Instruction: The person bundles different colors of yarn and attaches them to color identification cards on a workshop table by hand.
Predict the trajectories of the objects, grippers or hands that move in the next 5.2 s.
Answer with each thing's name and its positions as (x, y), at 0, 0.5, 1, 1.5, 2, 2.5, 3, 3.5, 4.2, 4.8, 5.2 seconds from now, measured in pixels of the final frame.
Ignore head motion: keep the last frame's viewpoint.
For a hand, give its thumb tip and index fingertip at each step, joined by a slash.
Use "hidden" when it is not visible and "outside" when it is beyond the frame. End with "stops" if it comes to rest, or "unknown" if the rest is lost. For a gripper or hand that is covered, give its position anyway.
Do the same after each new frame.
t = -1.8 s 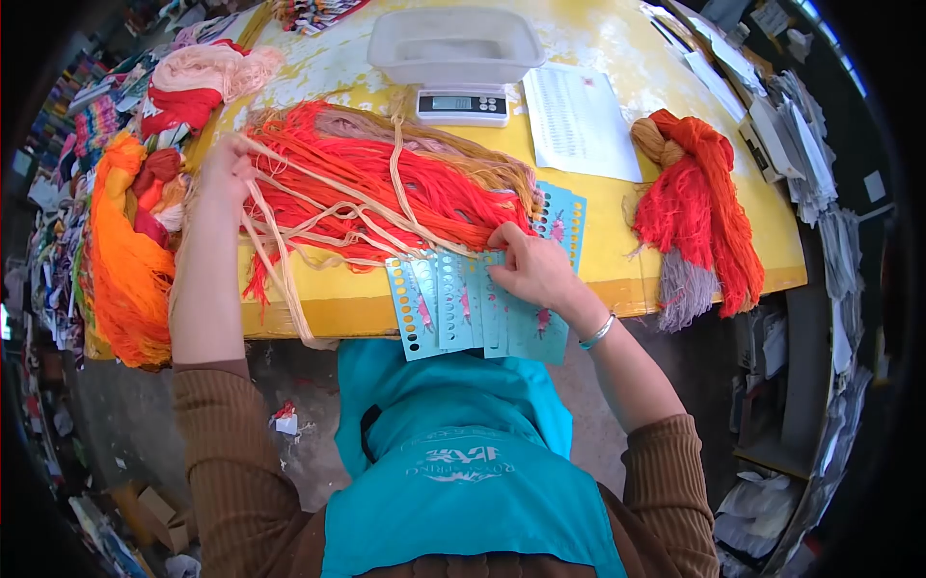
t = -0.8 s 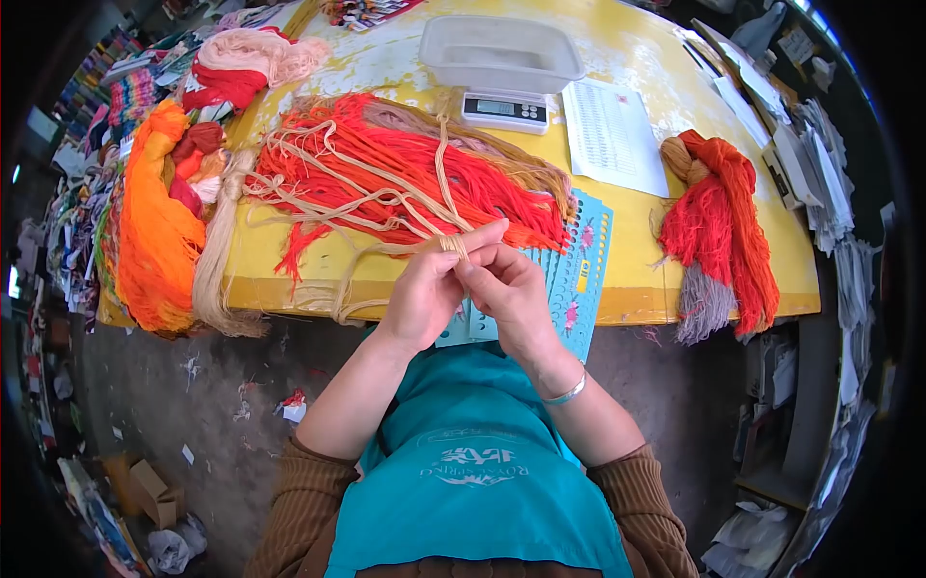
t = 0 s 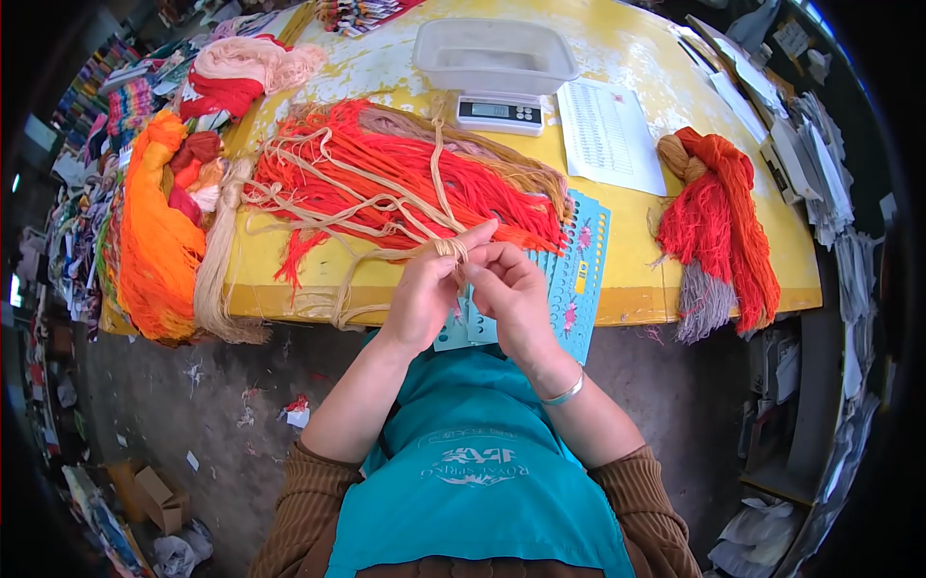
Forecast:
fanned stack of turquoise color cards: (557, 289) (557, 289) (557, 289) (557, 289) (557, 289) (557, 289) (537, 298) (545, 302) (546, 301) (538, 303) (533, 306)
length of beige yarn: hidden (474, 246) (585, 231) (743, 266) (662, 256) (659, 262) stops
left hand: (449, 254)/(488, 228) (446, 258)/(491, 235) (201, 255)/(200, 269) (102, 310)/(106, 307) (495, 247)/(516, 238) (532, 257)/(530, 269) (517, 252)/(525, 266) (546, 265)/(543, 265) (531, 271)/(538, 267) (516, 260)/(515, 266) (529, 262)/(538, 274)
right hand: (472, 265)/(471, 262) (498, 252)/(502, 254) (696, 180)/(693, 187) (858, 233)/(854, 228) (570, 258)/(564, 221) (543, 274)/(538, 264) (560, 251)/(559, 251) (560, 253)/(557, 250) (552, 262)/(552, 259) (542, 267)/(548, 261) (532, 261)/(548, 257)

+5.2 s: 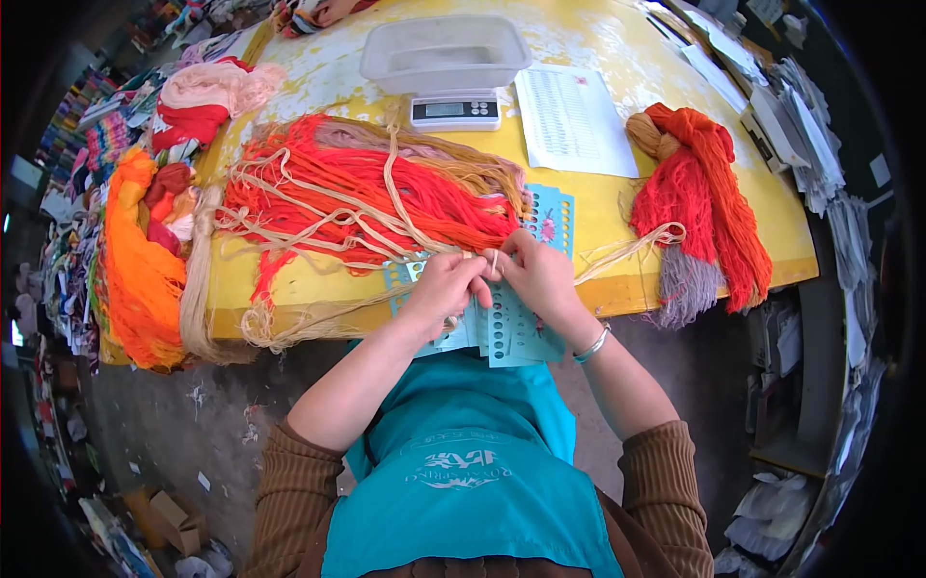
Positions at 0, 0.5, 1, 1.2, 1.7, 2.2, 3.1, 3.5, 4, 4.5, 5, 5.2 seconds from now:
fanned stack of turquoise color cards: (492, 309) (490, 308) (491, 311) (494, 311) (479, 301) (475, 299) (484, 299) stops
length of beige yarn: (625, 250) (627, 251) (628, 249) (628, 250) (361, 203) (391, 229) hidden hidden hidden hidden hidden hidden
length of beige yarn: hidden hidden hidden hidden hidden hidden hidden hidden (422, 273) (507, 249) (720, 263) (746, 281)
left hand: (486, 264)/(498, 275) (468, 267)/(483, 269) (502, 273)/(496, 282) (497, 262)/(491, 270) (251, 148)/(246, 157) (334, 214)/(371, 204) (397, 276)/(444, 258) (398, 278)/(447, 258) (405, 280)/(448, 256) (165, 268)/(166, 282) (73, 300)/(78, 288) (70, 242)/(73, 239)
right hand: (492, 261)/(509, 255) (499, 269)/(510, 259) (491, 260)/(511, 256) (491, 259)/(510, 256) (504, 278)/(507, 255) (497, 274)/(501, 256) (442, 284)/(438, 287) (440, 286)/(435, 289) (426, 287)/(428, 289) (627, 201)/(608, 211) (849, 202)/(845, 202) (875, 196)/(871, 189)

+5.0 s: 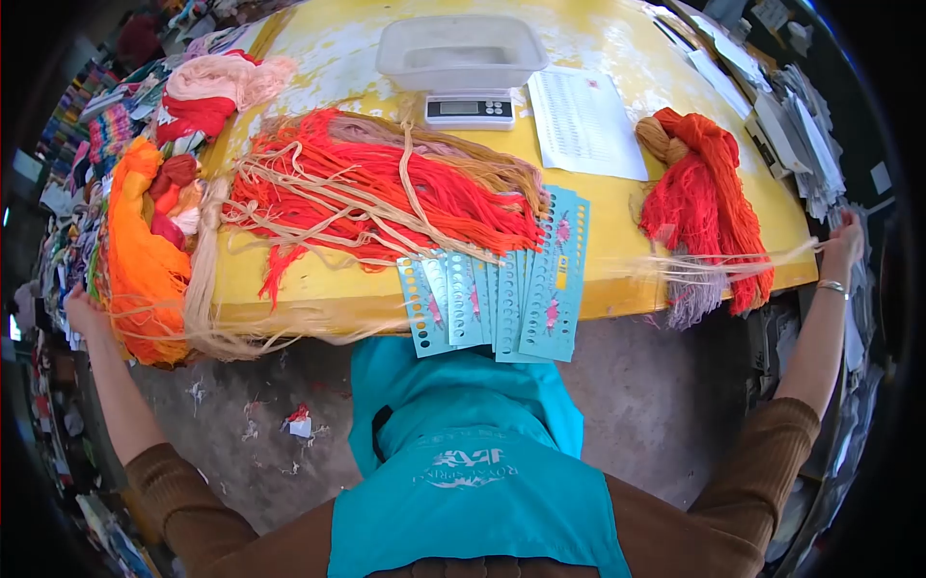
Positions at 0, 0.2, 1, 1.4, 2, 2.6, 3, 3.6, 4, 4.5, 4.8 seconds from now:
fanned stack of turquoise color cards: (498, 292) (498, 292) (498, 292) (511, 304) (516, 302) (515, 307) (513, 312) (514, 308) (509, 299) (494, 295) (492, 295)
length of beige yarn: (723, 266) (749, 284) (666, 282) (662, 280) (665, 283) (666, 283) (663, 282) (665, 284) (513, 244) (335, 196) (300, 218)
left hand: (73, 294)/(79, 281) (71, 233)/(75, 230) (524, 256)/(520, 263) (500, 252)/(512, 262) (522, 267)/(519, 258) (510, 262)/(508, 269) (525, 264)/(523, 278) (526, 259)/(529, 270) (475, 231)/(460, 241) (243, 158)/(238, 160) (252, 178)/(275, 164)
right hand: (850, 209)/(846, 209) (876, 204)/(871, 197) (528, 280)/(518, 238) (538, 252)/(538, 252) (539, 257)/(539, 255) (530, 260)/(533, 256) (519, 267)/(531, 256) (524, 248)/(531, 247) (527, 255)/(534, 245) stops

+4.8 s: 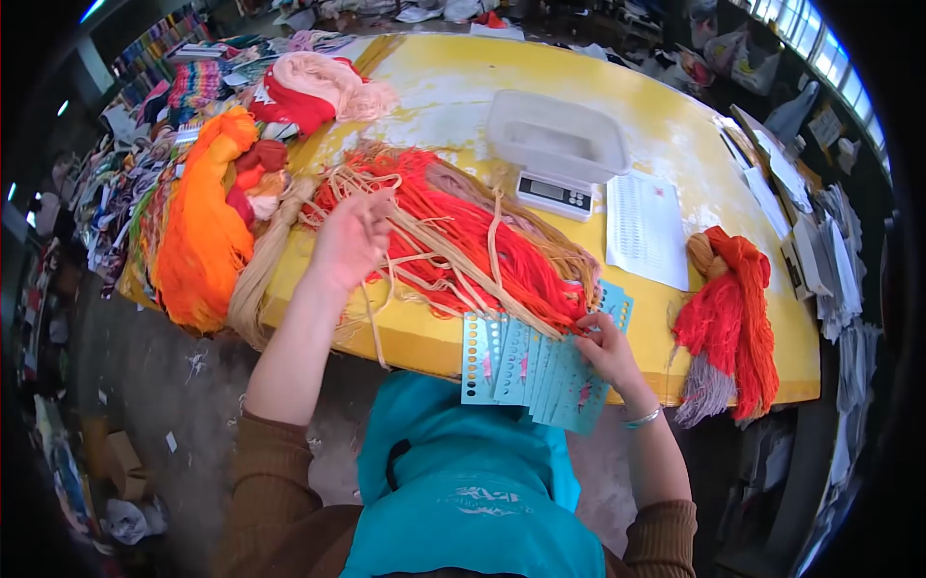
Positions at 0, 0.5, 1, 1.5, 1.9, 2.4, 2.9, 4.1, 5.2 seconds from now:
fanned stack of turquoise color cards: (541, 364) (583, 361) (583, 361) (583, 361) (583, 361) (583, 361) (583, 361) (583, 361) (590, 385)
length of beige yarn: hidden (489, 304) (492, 313) (493, 313) (497, 314) (539, 298) (714, 337) (683, 367) (682, 366)
left hand: (365, 198)/(389, 193) (485, 301)/(528, 294) (484, 317)/(523, 305) (486, 315)/(523, 307) (485, 318)/(523, 305) (339, 261)/(339, 275) (141, 309)/(139, 317) (585, 342)/(584, 350) (577, 346)/(582, 341)
right hand: (579, 340)/(581, 328) (504, 319)/(501, 317) (509, 327)/(506, 331) (509, 327)/(505, 333) (515, 325)/(514, 330) (617, 286)/(603, 294) (839, 287)/(835, 288) (590, 355)/(589, 347) (594, 345)/(595, 343)

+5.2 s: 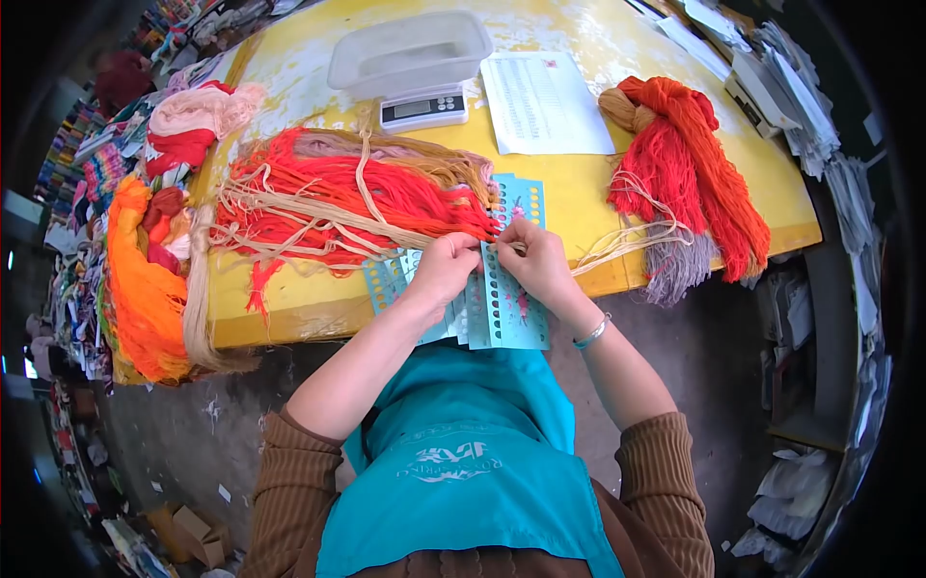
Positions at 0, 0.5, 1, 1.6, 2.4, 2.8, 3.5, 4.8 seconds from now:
fanned stack of turquoise color cards: (480, 296) (480, 295) (477, 297) (473, 302) (462, 286) (465, 284) (458, 286) (416, 292)
length of beige yarn: (629, 238) (630, 239) (633, 240) (640, 243) (350, 208) (363, 213) stops
left hand: (481, 255)/(489, 247) (465, 252)/(467, 255) (464, 242)/(468, 245) (488, 255)/(484, 252) (191, 162)/(193, 161) (189, 213)/(199, 202) (241, 185)/(250, 180) (169, 191)/(178, 184)
right hand: (503, 247)/(504, 245) (494, 250)/(499, 248) (481, 256)/(496, 248) (484, 244)/(493, 238) (491, 248)/(495, 238) (511, 253)/(514, 244) (506, 352)/(491, 303) (325, 295)/(315, 279)

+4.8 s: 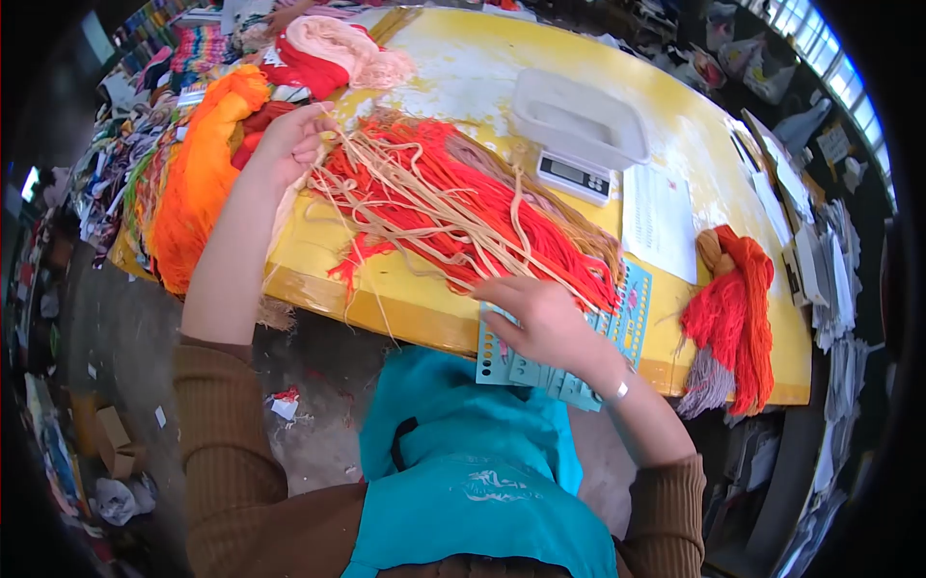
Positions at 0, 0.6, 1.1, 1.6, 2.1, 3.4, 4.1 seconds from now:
beige yarn skein: (282, 224) (282, 224) (282, 224) (261, 217) (210, 232) (360, 348) (375, 365)
left hand: (321, 108)/(331, 108) (285, 159)/(312, 151) (350, 199)/(359, 167) (285, 200)/(273, 194) (177, 163)/(192, 156) (375, 400)/(364, 382) (371, 370)/(367, 348)
right hand: (493, 316)/(486, 297) (458, 132)/(474, 142) (342, 196)/(341, 202) (423, 219)/(416, 239) (423, 217)/(415, 236) (385, 367)/(379, 340) (412, 385)/(414, 341)

